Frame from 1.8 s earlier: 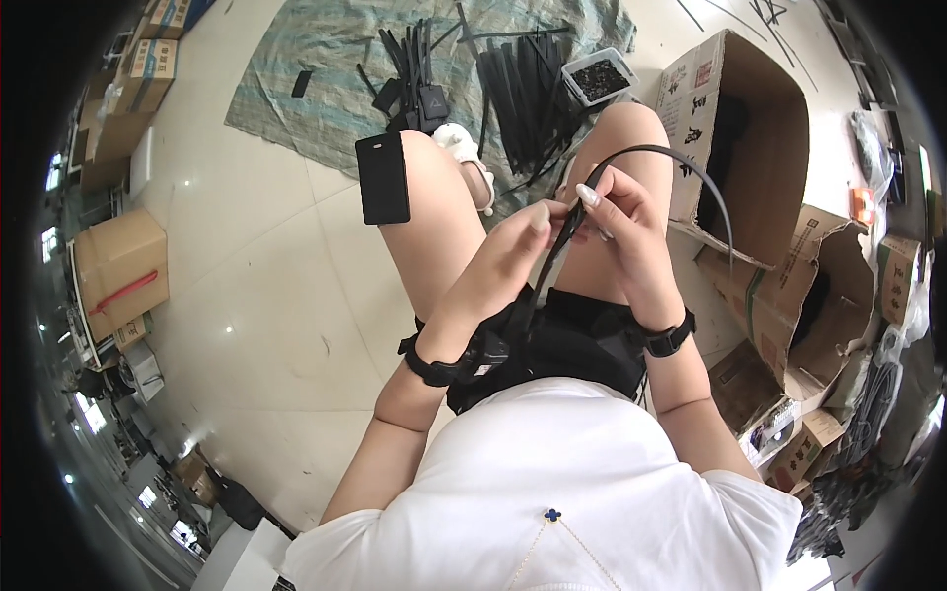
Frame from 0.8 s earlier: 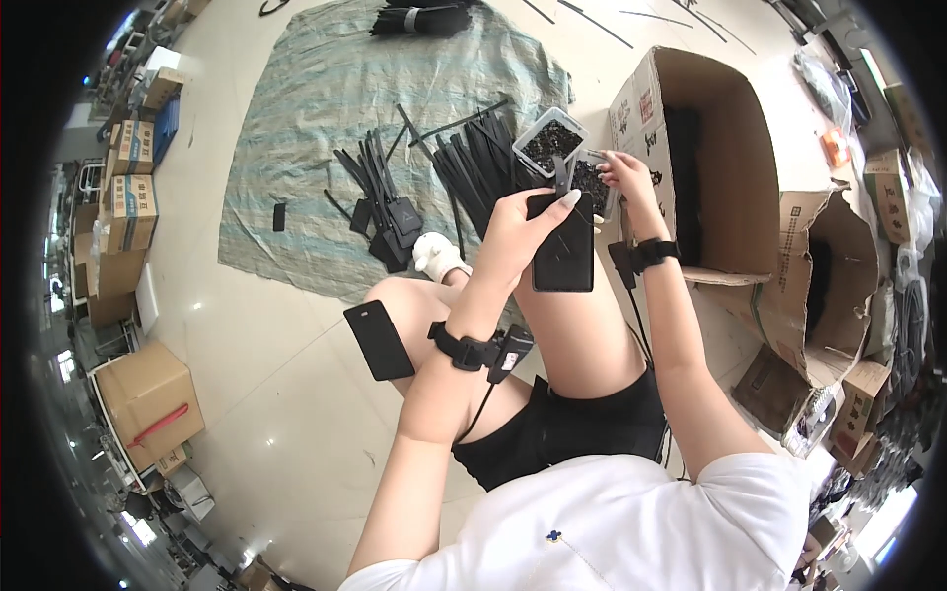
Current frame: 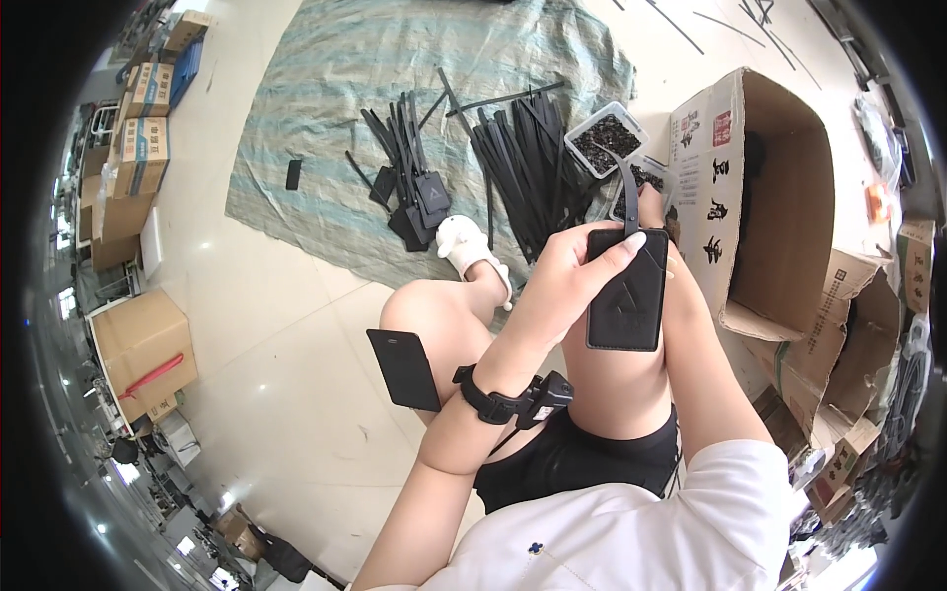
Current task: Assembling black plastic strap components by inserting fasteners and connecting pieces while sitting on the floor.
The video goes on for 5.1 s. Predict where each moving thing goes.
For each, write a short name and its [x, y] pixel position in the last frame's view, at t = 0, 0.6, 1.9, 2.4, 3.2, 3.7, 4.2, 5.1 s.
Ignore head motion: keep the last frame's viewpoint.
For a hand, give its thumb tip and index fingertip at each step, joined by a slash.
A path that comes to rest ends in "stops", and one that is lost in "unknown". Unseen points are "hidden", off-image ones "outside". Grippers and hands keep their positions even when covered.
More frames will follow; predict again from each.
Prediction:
black luggage tag: [626, 290] [632, 268] [612, 190] [616, 188] [620, 184] [613, 174] [626, 196] [631, 205]
black strap: [624, 174] [620, 160] [489, 136] [497, 144] [489, 141] [491, 148] [497, 147] [499, 150]
left hand: [632, 243]/[642, 242] [632, 235]/[640, 211] [562, 221]/[554, 187] [567, 214]/[561, 183] [564, 208]/[558, 179] [565, 208]/[562, 180] [564, 204]/[561, 187] [574, 202]/[572, 179]
right hand: [634, 191]/[635, 190] [759, 294]/[764, 267] [567, 195]/[580, 181] [586, 191]/[575, 166] [579, 182]/[573, 165] [569, 168]/[574, 162] [581, 182]/[569, 131] [584, 178]/[564, 156]

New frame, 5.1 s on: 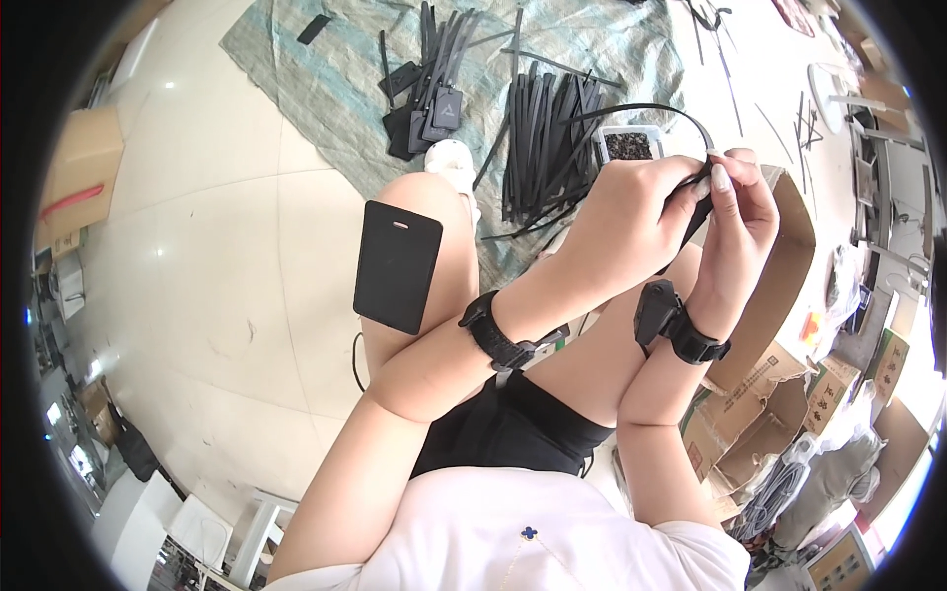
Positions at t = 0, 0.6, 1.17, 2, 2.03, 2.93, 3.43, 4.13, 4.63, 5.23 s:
black luggage tag: [694, 217] [695, 215] [697, 205] [619, 179] [618, 181] [258, 103] [449, 107] stops
black strap: [661, 106] [665, 115] [648, 124] [664, 140] [669, 143] [228, 6] hidden hidden hidden hidden
black luggage tag: [397, 266] [397, 266] [397, 266] [397, 266] [397, 266] [397, 266] [397, 266] [438, 304] [686, 216] [604, 61]
left hand: [700, 187]/[702, 169] [700, 192]/[702, 175] [689, 188]/[690, 174] [664, 168]/[658, 155] [667, 174]/[662, 160] [138, 138]/[172, 46] [379, 155]/[361, 114] [442, 335]/[437, 261] [666, 177]/[680, 187] [582, 41]/[606, 50]
right hand: [718, 176]/[712, 150] [715, 177]/[707, 157] [710, 164]/[706, 164] [674, 146]/[680, 165] [678, 151]/[684, 171] [491, 416]/[514, 368] [566, 381]/[581, 362] [604, 348]/[606, 339] [644, 227]/[640, 222] [562, 185]/[562, 180]

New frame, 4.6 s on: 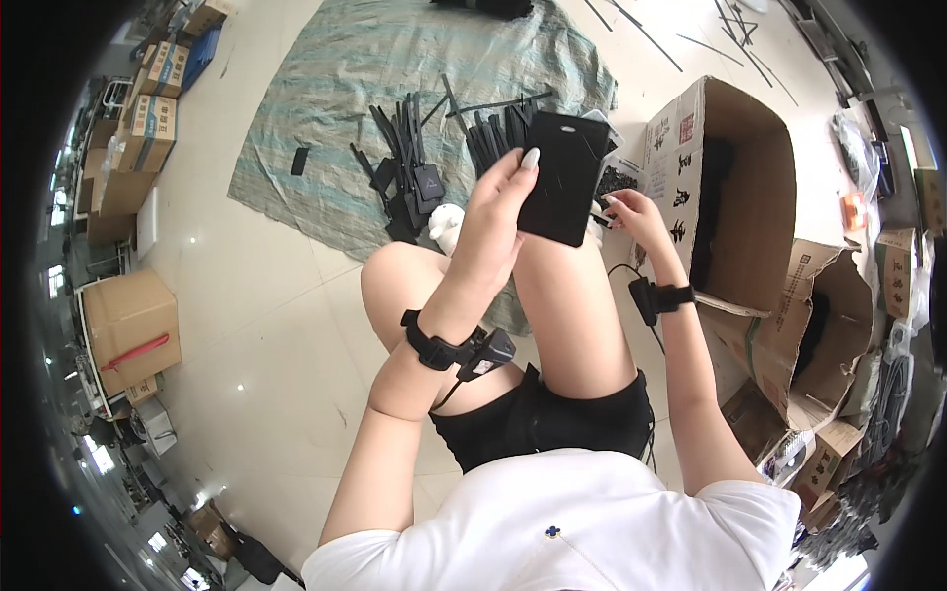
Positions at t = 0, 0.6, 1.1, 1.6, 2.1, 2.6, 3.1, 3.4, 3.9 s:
black luggage tag: [561, 177] [451, 114] [483, 116] [500, 161] [461, 156] [473, 151] [468, 154] [474, 152] hidden
black strap: hidden hidden [558, 168] [621, 226] [632, 132] [599, 129] [582, 154] [580, 155] [589, 152]
left hand: [521, 162]/[549, 159] [429, 113]/[452, 104] [469, 108]/[481, 103] [465, 126]/[512, 141] [445, 126]/[479, 157] [481, 119]/[483, 155] stops
right hand: [609, 201]/[608, 198] [555, 200]/[554, 196] [569, 165]/[570, 160] [644, 270]/[605, 168] [633, 119]/[592, 130] [694, 222]/[645, 174] [656, 232]/[632, 189] [661, 232]/[629, 188] [668, 233]/[640, 185]

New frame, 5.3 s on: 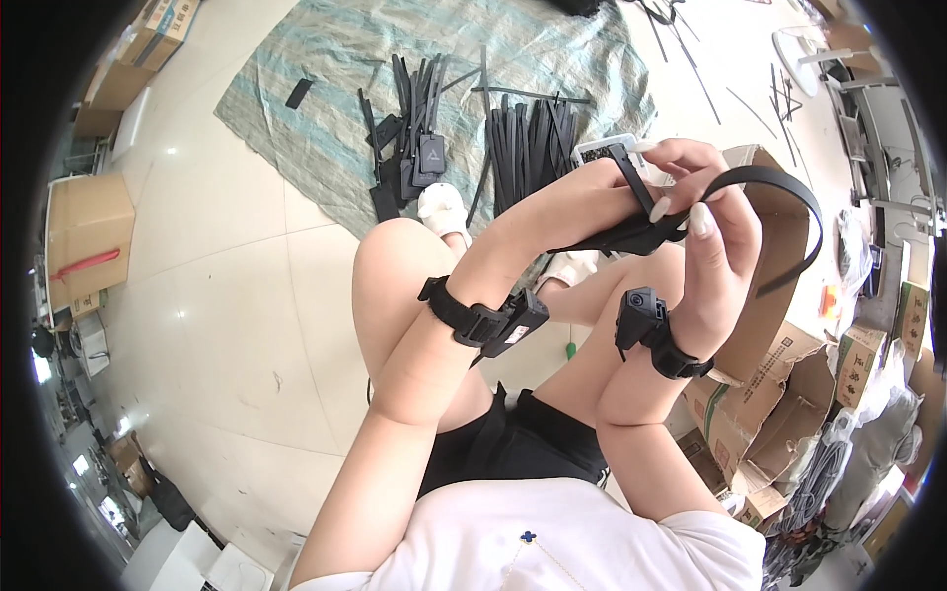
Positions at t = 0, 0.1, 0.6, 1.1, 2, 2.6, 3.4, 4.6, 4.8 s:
black luggage tag: [621, 236] [622, 241] [610, 231] [651, 246] [716, 269] [682, 254] [652, 237] [648, 250] [641, 262]
black strap: [769, 176] [744, 134] [770, 208] [800, 201] [834, 229] [812, 215] [782, 202] [789, 205] [781, 204]
left hand: [658, 206]/[658, 220] [658, 204]/[661, 210] [640, 195]/[659, 213] [668, 212]/[674, 231] [390, 519]/[461, 575] [433, 270]/[502, 295] [668, 241]/[659, 206] [661, 233]/[657, 209] [668, 242]/[664, 214]
right hand: [694, 207]/[679, 204] [679, 201]/[665, 212] [746, 222]/[700, 224] [752, 184]/[713, 190] [795, 210]/[760, 200] [744, 182]/[729, 185] [717, 169]/[713, 188] [754, 181]/[727, 170] [739, 174]/[715, 190]

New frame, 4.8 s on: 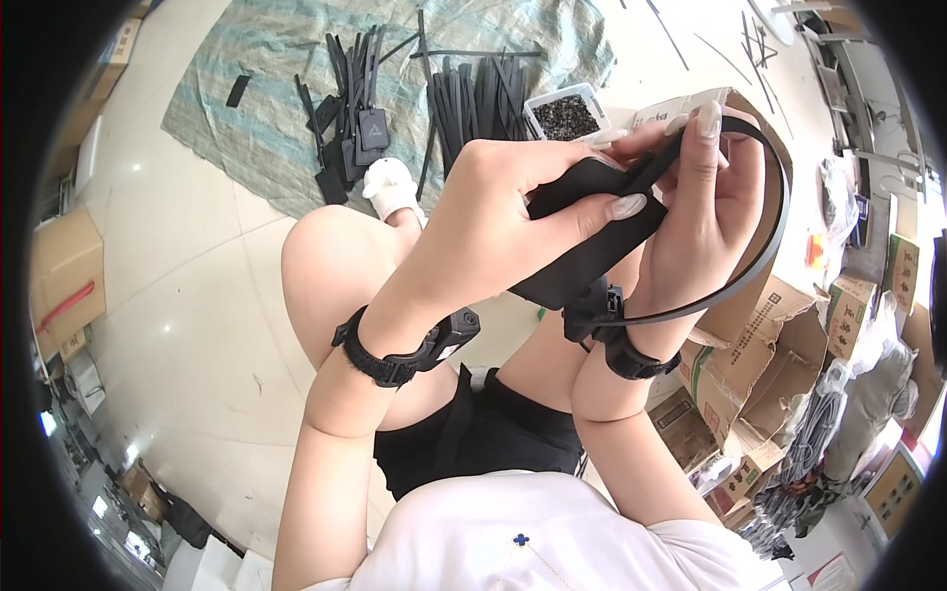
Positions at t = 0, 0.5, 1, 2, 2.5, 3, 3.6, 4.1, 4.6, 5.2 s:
black luggage tag: [587, 233] [597, 205] [583, 233] [496, 169] [542, 156] [540, 160] [555, 164] [572, 177] [602, 175] [611, 166]
black strap: [774, 152] [742, 171] [800, 153] [495, 28] [532, 46] [542, 20] [543, 16] [574, 53] [583, 64] [567, 60]
left hand: [620, 206]/[615, 169] [621, 205]/[608, 182] [622, 196]/[613, 197] [487, 76]/[521, 109] [545, 85]/[552, 115] [560, 99]/[562, 108] [570, 101]/[565, 103] [600, 134]/[587, 127] [615, 154]/[602, 137] [601, 148]/[601, 124]
right hand: [712, 111]/[681, 134] [683, 107]/[688, 118] [768, 123]/[734, 130] [549, 141]/[549, 140] [624, 96]/[624, 96] [720, 187]/[720, 198] [680, 116]/[676, 113] [676, 120]/[670, 144] [654, 116]/[651, 142] [646, 109]/[643, 133]

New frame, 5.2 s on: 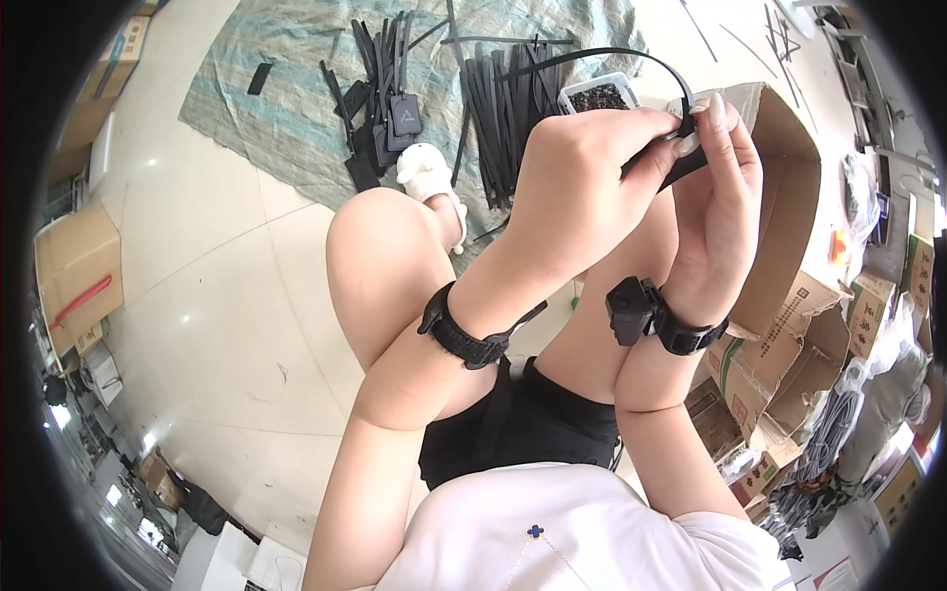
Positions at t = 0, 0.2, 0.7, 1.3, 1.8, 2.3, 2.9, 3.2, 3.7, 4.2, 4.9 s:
black luggage tag: [678, 158] [686, 156] [684, 142] [657, 175] [661, 135] [647, 117] [644, 126] [675, 135] [687, 130] [718, 147] [652, 253]
black strap: [636, 52] [640, 56] [672, 38] [691, 57] [704, 32] [643, 24] [649, 23] [701, 32] [664, 15] [671, 10] [753, 134]
left hand: [668, 140]/[668, 117] [670, 143]/[673, 120] [667, 148]/[678, 124] [675, 134]/[672, 112] [655, 122]/[665, 97] [638, 109]/[643, 85] [643, 114]/[649, 88] [664, 127]/[675, 97] [690, 145]/[695, 103] [695, 152]/[713, 112] [679, 154]/[695, 177]
right hand: [710, 106]/[708, 129] [712, 106]/[704, 123] [708, 111]/[683, 106] [703, 103]/[688, 111] [690, 102]/[685, 80] [665, 99]/[662, 81] [668, 99]/[665, 86] [706, 104]/[688, 80] [721, 127]/[710, 83] [741, 135]/[734, 101] [757, 143]/[710, 146]

